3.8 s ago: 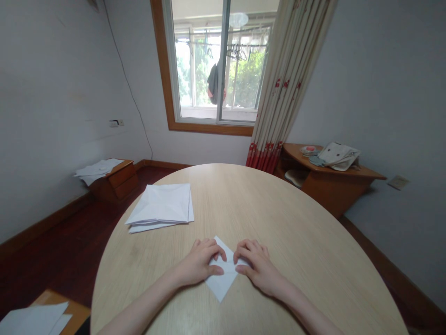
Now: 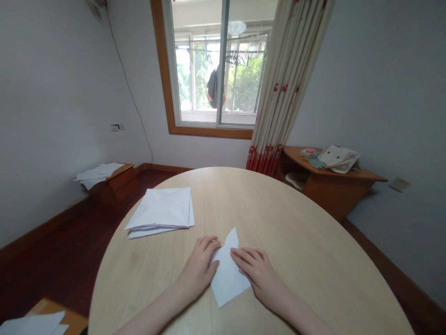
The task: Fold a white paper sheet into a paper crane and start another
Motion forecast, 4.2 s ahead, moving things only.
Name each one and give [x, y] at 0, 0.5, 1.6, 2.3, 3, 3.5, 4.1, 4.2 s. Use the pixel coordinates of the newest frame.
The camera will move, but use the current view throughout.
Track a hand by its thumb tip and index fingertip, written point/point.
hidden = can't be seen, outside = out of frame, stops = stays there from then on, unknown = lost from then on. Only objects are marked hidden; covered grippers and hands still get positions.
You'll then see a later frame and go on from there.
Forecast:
folded white origami paper: [228, 270] [232, 271] [233, 273] stops
left hand: [214, 260]/[223, 246] [230, 306]/[233, 262] [230, 278]/[233, 265] [222, 260]/[229, 259] [227, 262]/[226, 253] [222, 264]/[226, 255] [216, 265]/[226, 255] [217, 265]/[226, 255]
right hand: [247, 268]/[227, 257] [250, 269]/[229, 256] [246, 272]/[230, 261] [247, 261]/[237, 262] [239, 262]/[239, 257] [242, 263]/[239, 255] [250, 267]/[239, 258] [249, 267]/[239, 258]

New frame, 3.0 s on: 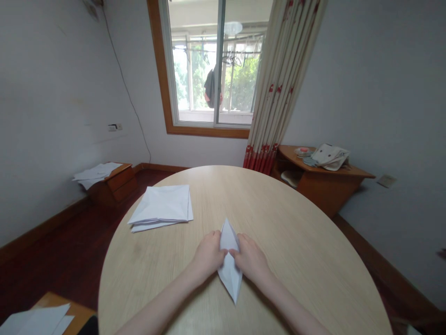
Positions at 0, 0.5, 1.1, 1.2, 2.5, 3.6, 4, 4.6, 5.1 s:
folded white origami paper: [229, 261] [229, 260] [229, 261] [229, 261] [225, 252] [233, 249] [234, 249] [232, 252] [228, 252]
left hand: [223, 250]/[222, 242] [218, 252]/[222, 244] [213, 253]/[222, 244] [214, 253]/[223, 244] [216, 242]/[226, 230] [237, 277]/[229, 264] [235, 267]/[229, 260] [227, 261]/[222, 257] [216, 255]/[213, 254]
right hand: [235, 250]/[234, 245] [237, 250]/[234, 244] [244, 254]/[234, 246] [243, 253]/[234, 246] [253, 254]/[233, 241] [248, 259]/[239, 261] [248, 258]/[244, 263] [238, 254]/[241, 260] [237, 253]/[239, 260]

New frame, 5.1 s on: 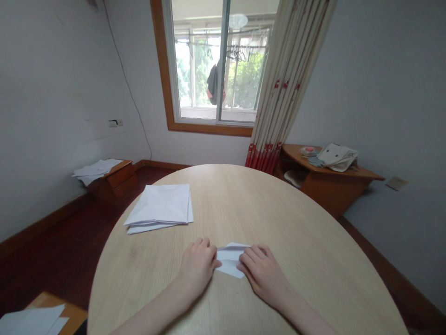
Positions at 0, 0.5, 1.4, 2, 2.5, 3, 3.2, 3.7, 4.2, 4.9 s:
folded white origami paper: [231, 260] [230, 259] [231, 254] [233, 254] [232, 254] [232, 254] [233, 254] [233, 253] [239, 255] [238, 254]
left hand: [217, 262]/[214, 261] [217, 264]/[209, 251] [204, 249]/[212, 249] [224, 254]/[225, 255] [226, 257]/[227, 257] [225, 255]/[231, 244] [227, 262]/[230, 244] [236, 274]/[233, 245] [240, 288]/[238, 254] [244, 300]/[241, 258]
right hand: [241, 261]/[243, 269] [243, 260]/[243, 268] [250, 262]/[239, 260] [249, 261]/[239, 258] [250, 259]/[237, 255] [247, 264]/[229, 248] [239, 267]/[230, 247] [239, 265]/[232, 243] [244, 261]/[243, 238] [244, 262]/[240, 239]

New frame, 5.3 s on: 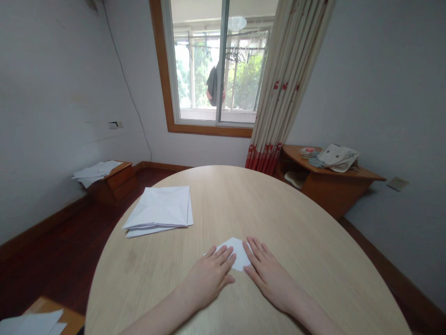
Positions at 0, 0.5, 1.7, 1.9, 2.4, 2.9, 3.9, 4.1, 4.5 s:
left hand: [234, 279]/[238, 257] [235, 272]/[236, 263] [231, 263]/[232, 266] [230, 262]/[231, 264] [231, 264]/[230, 264] [229, 268]/[228, 265] [223, 268]/[234, 266] [227, 268]/[239, 271] [234, 277]/[245, 277]
right hand: [244, 267]/[240, 244] [244, 270]/[235, 250] [242, 262]/[245, 269] [242, 260]/[243, 267] [240, 261]/[243, 264] [245, 263]/[246, 261] [252, 265]/[240, 249] [250, 266]/[235, 251] [250, 265]/[234, 253]

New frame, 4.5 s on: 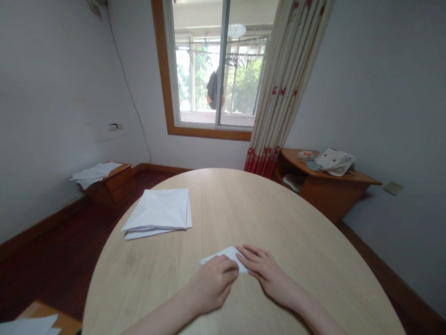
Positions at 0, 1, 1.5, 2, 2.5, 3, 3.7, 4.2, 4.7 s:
folded white origami paper: [235, 259] [231, 264] [229, 263] [229, 265] [229, 266] stops
left hand: [232, 279]/[243, 279] [227, 263]/[228, 264] [226, 267]/[225, 261] [223, 261]/[231, 258] [222, 260]/[230, 263] [231, 283]/[230, 271] [227, 268]/[231, 274] [227, 264]/[230, 270] [228, 268]/[226, 268]
right hand: [247, 268]/[232, 255] [240, 279]/[231, 264] [240, 284]/[231, 277] [243, 276]/[230, 269] [238, 278]/[227, 264] [236, 274]/[227, 266] [238, 268]/[233, 274] [237, 264]/[239, 270] [236, 263]/[238, 266]

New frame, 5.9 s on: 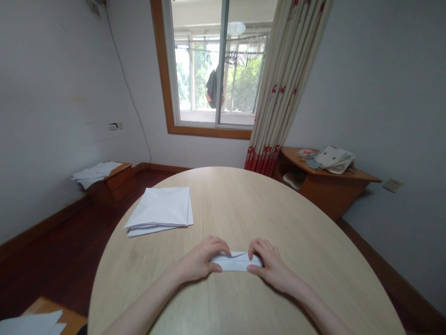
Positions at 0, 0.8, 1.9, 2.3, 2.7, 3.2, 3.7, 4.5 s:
left hand: [224, 271]/[231, 258] [227, 269]/[233, 270] [230, 260]/[230, 265] [228, 259]/[230, 260] [226, 257]/[224, 243] [221, 261]/[220, 237] [231, 268]/[227, 260] [231, 265]/[229, 264]
right hand: [251, 266]/[251, 261] [243, 267]/[230, 264] [240, 258]/[237, 267] [239, 257]/[239, 263] [239, 256]/[235, 240] [236, 256]/[234, 238] [236, 257]/[232, 241] [243, 260]/[240, 263]

